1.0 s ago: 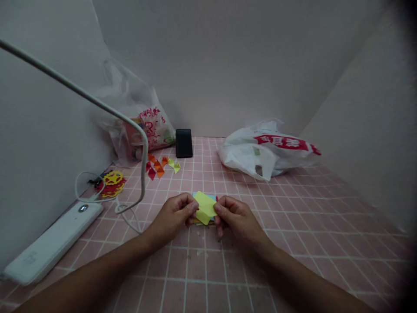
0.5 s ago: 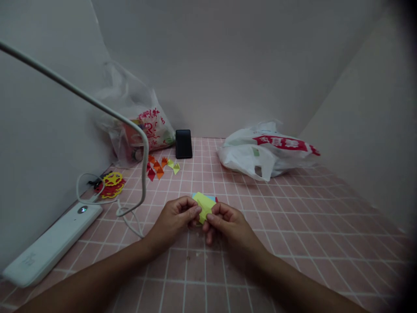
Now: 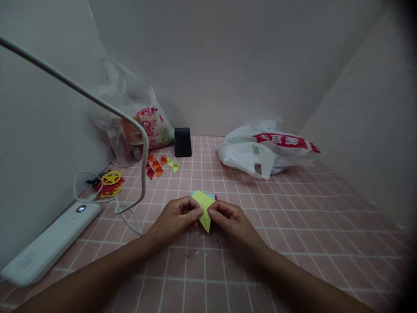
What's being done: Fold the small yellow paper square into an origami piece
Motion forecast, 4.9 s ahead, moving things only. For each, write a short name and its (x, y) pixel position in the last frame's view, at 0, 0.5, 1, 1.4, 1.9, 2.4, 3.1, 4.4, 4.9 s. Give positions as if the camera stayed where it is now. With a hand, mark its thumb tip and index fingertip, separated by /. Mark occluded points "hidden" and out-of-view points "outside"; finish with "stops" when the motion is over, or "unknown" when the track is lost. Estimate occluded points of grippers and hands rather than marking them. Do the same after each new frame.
left hand: (204, 211)/(200, 214) (205, 212)/(200, 215) (205, 213)/(200, 218) (206, 215)/(200, 219) (204, 214)/(201, 218) (205, 215)/(201, 220) (206, 217)/(203, 220) (206, 228)/(202, 226) (208, 224)/(203, 224)
right hand: (206, 210)/(208, 219) (204, 214)/(208, 221) (205, 214)/(207, 221) (203, 215)/(209, 224) (204, 213)/(208, 223) (203, 214)/(207, 224) (205, 217)/(211, 228) (203, 214)/(208, 221) (204, 214)/(212, 223)

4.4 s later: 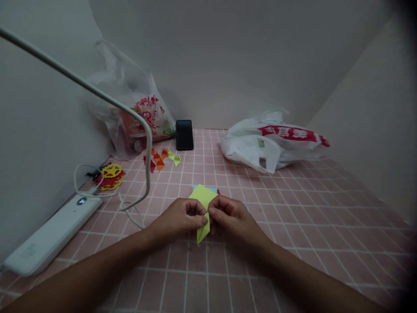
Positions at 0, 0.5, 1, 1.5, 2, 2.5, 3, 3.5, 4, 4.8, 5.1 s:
small yellow origami paper: (204, 207) (204, 206) (205, 203) (205, 201) stops
left hand: (209, 222)/(204, 220) (211, 218)/(205, 218) (211, 218)/(201, 222) (213, 215)/(204, 222) (213, 214)/(203, 221) (211, 213)/(207, 216) (208, 210)/(204, 201) (205, 211)/(203, 207) (205, 208)/(202, 208) (205, 209)/(202, 211) (206, 210)/(203, 212)
right hand: (206, 208)/(211, 215) (206, 208)/(215, 217) (212, 199)/(215, 213) (209, 203)/(217, 216) (213, 200)/(217, 215) (213, 200)/(216, 211) stops

